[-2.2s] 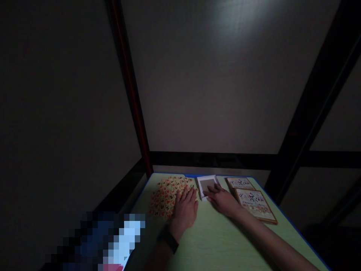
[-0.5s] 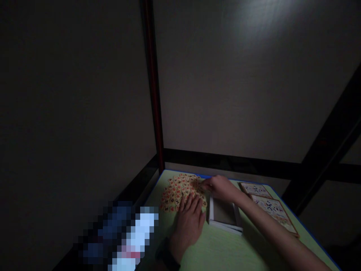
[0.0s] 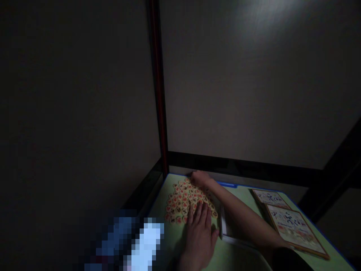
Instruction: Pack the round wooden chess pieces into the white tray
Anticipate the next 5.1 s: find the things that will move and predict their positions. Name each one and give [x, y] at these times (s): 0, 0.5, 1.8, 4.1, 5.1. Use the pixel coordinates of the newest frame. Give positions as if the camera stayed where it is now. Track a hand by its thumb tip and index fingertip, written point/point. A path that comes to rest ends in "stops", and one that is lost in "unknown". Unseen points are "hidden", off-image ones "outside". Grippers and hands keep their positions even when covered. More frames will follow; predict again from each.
right hand: [194, 182]/[192, 182] [194, 184]/[192, 182] [181, 184]/[177, 184] [189, 176]/[189, 185] unknown

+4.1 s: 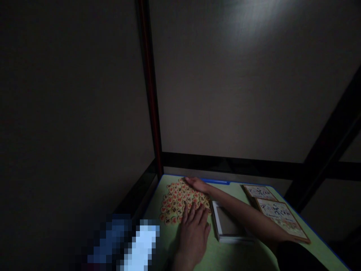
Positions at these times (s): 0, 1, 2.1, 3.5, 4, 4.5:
white tray with brown base: [231, 224] hidden [238, 268] hidden [229, 262] [229, 262]
white tray with brown base: [231, 227] hidden [230, 194] stops
left hand: [207, 226]/[209, 209] [207, 223]/[206, 206] outside/[228, 262] unknown

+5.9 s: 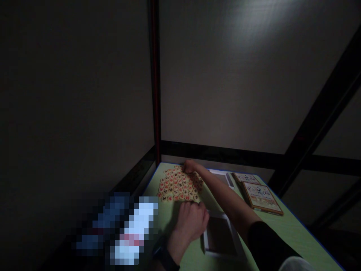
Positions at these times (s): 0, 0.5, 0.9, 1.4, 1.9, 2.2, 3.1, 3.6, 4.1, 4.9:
white tray with brown base: [220, 235] [220, 235] [220, 235] [220, 235] [220, 235] [220, 235] [220, 235] [221, 232] [224, 234] [234, 241]
round wooden chess piece: hidden hidden hidden [194, 175] [211, 220] [208, 218] [203, 211] stops
round wooden chess piece: hidden hidden hidden [197, 172] [215, 213] [221, 207] [216, 214] stops
left hand: [203, 210]/[200, 212] [202, 210]/[200, 213] [202, 209]/[201, 212] [194, 202]/[195, 205] [204, 192]/[204, 198] [213, 222]/[209, 214] [205, 214]/[206, 211] stops
right hand: [183, 174]/[183, 171] [183, 171]/[183, 168] [191, 175]/[188, 172] [198, 179]/[193, 177] [217, 217]/[211, 213] [223, 212]/[218, 207] [216, 220]/[216, 216] [218, 218]/[215, 214] [215, 220]/[216, 216] [213, 222]/[215, 216]

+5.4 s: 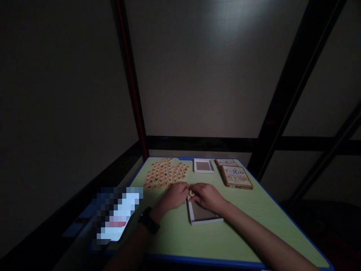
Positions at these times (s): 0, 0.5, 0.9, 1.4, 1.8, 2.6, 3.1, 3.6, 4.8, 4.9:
left hand: [186, 190]/[190, 195] [186, 190]/[189, 196] [188, 192]/[189, 196] [189, 199]/[190, 196] [189, 198]/[190, 196] [189, 197]/[192, 194] [189, 197]/[191, 194] [189, 190]/[189, 184] [183, 166]/[186, 166] [184, 167]/[186, 166]
right hand: [190, 200]/[192, 194] [192, 199]/[187, 193] [194, 200]/[188, 194] [198, 200]/[190, 196] [199, 200]/[190, 194] [203, 185]/[200, 186] stops

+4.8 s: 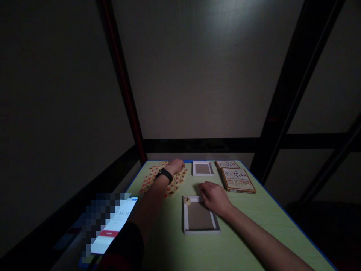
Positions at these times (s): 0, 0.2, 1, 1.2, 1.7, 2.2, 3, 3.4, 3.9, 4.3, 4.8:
round wooden chess piece: hidden hidden hidden [194, 167] [196, 181] [194, 195] [193, 200] stops
right hand: [202, 190]/[200, 192] [202, 190]/[200, 192] [202, 189]/[199, 189] [201, 186]/[197, 175] [203, 192]/[194, 184] [195, 197]/[192, 194] [195, 204]/[192, 199] [195, 203]/[192, 199] [198, 190]/[195, 189] [180, 168]/[176, 167] [165, 164]/[164, 163]

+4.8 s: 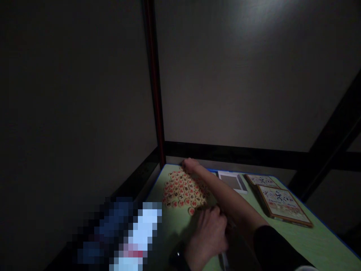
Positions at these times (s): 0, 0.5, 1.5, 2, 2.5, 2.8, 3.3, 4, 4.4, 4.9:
round wooden chess piece: [227, 224] [227, 224] [221, 221] [220, 221] [220, 222] [220, 222] [220, 221] [221, 222] [220, 222] hidden
round wooden chess piece: hidden [188, 162] [225, 222] [225, 223] [226, 223] [225, 223] [228, 225] [228, 225] [228, 225] hidden
round wooden chess piece: hidden hidden [216, 185] [216, 185] [216, 185] [216, 185] [216, 185] [211, 183] [212, 183] [238, 244]
left hand: [228, 234]/[228, 222] [229, 230]/[226, 222] [216, 228]/[222, 223] [221, 228]/[222, 223] [219, 229]/[221, 222] [220, 230]/[222, 222] [221, 230]/[223, 220] [220, 230]/[222, 222] [221, 229]/[221, 221] [212, 207]/[217, 214]
right hand: [185, 170]/[184, 168] [191, 166]/[186, 165] [229, 228]/[223, 219] [228, 229]/[222, 219] [230, 228]/[222, 219] [229, 227]/[221, 219] [236, 214]/[230, 211] [212, 185]/[208, 184] [214, 186]/[209, 182] [235, 240]/[225, 235]

